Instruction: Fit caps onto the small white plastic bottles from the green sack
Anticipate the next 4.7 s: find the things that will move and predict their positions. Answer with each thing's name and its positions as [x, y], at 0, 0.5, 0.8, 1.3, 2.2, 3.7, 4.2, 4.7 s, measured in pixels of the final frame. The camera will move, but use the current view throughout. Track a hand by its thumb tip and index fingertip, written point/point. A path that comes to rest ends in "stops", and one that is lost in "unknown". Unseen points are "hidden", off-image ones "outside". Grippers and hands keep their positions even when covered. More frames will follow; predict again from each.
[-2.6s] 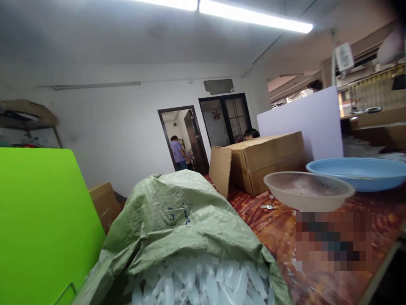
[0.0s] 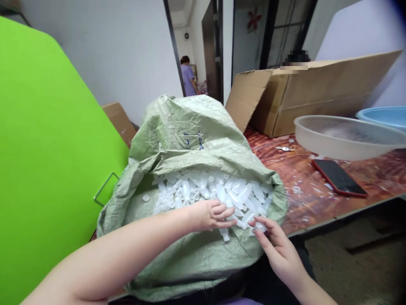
bunch of small white plastic bottles: [226, 224] [233, 232] [235, 238] [227, 231] [222, 234] hidden [172, 246] [157, 252]
small white plastic cap: [260, 227] [258, 225] [253, 227] [249, 227] [243, 228] [193, 240] [184, 246] hidden
left hand: [217, 224]/[234, 224] [231, 227]/[236, 224] [231, 231]/[239, 225] [223, 237]/[235, 216] [221, 243]/[226, 232] unknown
right hand: [258, 235]/[255, 221] [256, 231]/[253, 218] [251, 235]/[247, 222] [244, 255]/[230, 242] [243, 234]/[238, 224] [193, 248]/[191, 243] [191, 223]/[190, 221] [187, 228]/[182, 222]

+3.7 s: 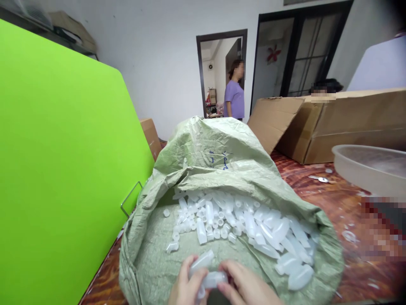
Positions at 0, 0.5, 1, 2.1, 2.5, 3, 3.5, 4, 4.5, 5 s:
bunch of small white plastic bottles: hidden [196, 280] [182, 284] [195, 287] [199, 284] [199, 285] [209, 280] [217, 288] [211, 289] [215, 295]
small white plastic cap: [222, 278] [211, 284] hidden hidden hidden hidden hidden hidden hidden hidden
small white plastic cap: hidden hidden [215, 255] [221, 291] [221, 286] [224, 295] hidden hidden hidden hidden
right hand: [222, 289]/[219, 282] [220, 254]/[217, 251] [216, 260]/[209, 250] [223, 296]/[218, 284] [224, 291]/[218, 284] outside/[221, 295] [226, 271]/[223, 265] [211, 297]/[211, 291] [220, 272]/[218, 266] [232, 243]/[230, 240]

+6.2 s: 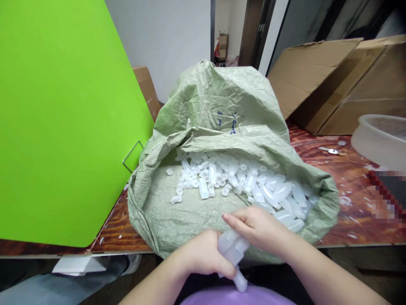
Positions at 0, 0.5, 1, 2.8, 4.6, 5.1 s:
left hand: [233, 279]/[230, 266] [238, 281]/[232, 267] [232, 287]/[228, 273] [233, 300]/[233, 288] unknown
right hand: [226, 222]/[236, 235] [234, 235]/[231, 231] [231, 244]/[224, 234] [245, 227]/[238, 217] unknown

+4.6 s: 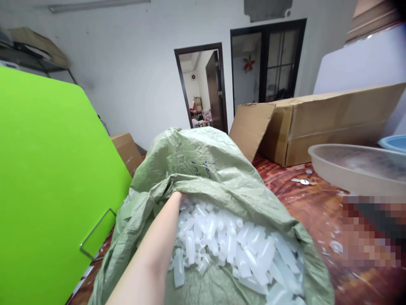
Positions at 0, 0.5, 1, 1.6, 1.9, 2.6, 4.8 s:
bunch of small white plastic bottles: hidden hidden [163, 244] outside outside outside hidden

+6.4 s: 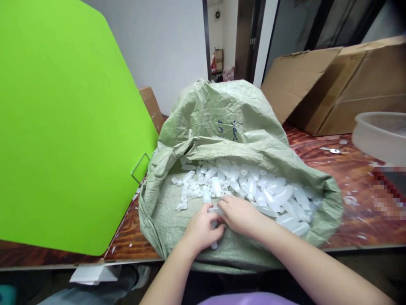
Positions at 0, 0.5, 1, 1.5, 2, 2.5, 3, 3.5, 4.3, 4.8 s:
bunch of small white plastic bottles: [214, 217] [221, 223] [204, 233] [206, 224] [203, 228] [215, 242] [219, 226] [211, 235] [197, 232] [200, 237]
small white plastic cap: hidden hidden [211, 219] [211, 219] [211, 219] [211, 219] [211, 219] [211, 219] [211, 220] [221, 222]
left hand: [221, 227]/[223, 225] [217, 225]/[212, 205] [195, 238]/[192, 227] [202, 227]/[194, 202] [194, 218]/[183, 205] [204, 220]/[206, 224] [229, 240]/[223, 215] [227, 251]/[226, 221] [196, 240]/[199, 230] [198, 243]/[201, 233]
right hand: [224, 215]/[221, 211] [241, 233]/[238, 227] [226, 236]/[218, 222] [216, 235]/[217, 229] [204, 232]/[204, 223] [214, 248]/[208, 229] [219, 223]/[216, 216] [221, 233]/[218, 206] [213, 225]/[209, 214] [222, 225]/[217, 219]

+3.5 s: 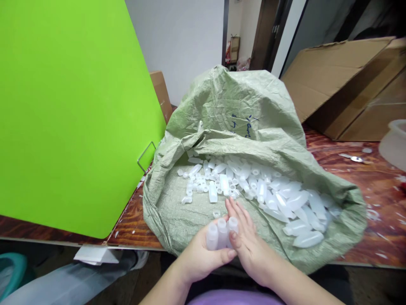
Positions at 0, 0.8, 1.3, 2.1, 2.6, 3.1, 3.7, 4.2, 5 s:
bunch of small white plastic bottles: [221, 234] [202, 227] [204, 233] [208, 236] [209, 231] [207, 227] [209, 235] [212, 238] [210, 224]
small white plastic cap: [216, 214] [216, 216] [226, 219] [223, 233] [230, 227] [226, 224] [221, 227] [224, 227] [222, 223]
left hand: [238, 253]/[237, 221] [201, 235]/[204, 225] [202, 238]/[206, 229] [208, 243]/[211, 237] [205, 235]/[210, 228] [203, 232]/[208, 225] [203, 237]/[210, 229] [205, 239]/[212, 234] [212, 231]/[209, 226]
right hand: [229, 232]/[227, 203] [218, 222]/[215, 210] [228, 223]/[223, 216] [233, 239]/[220, 232] [228, 233]/[222, 224] [225, 231]/[221, 219] [224, 227]/[224, 229] [223, 228]/[224, 230] [223, 227]/[218, 223]

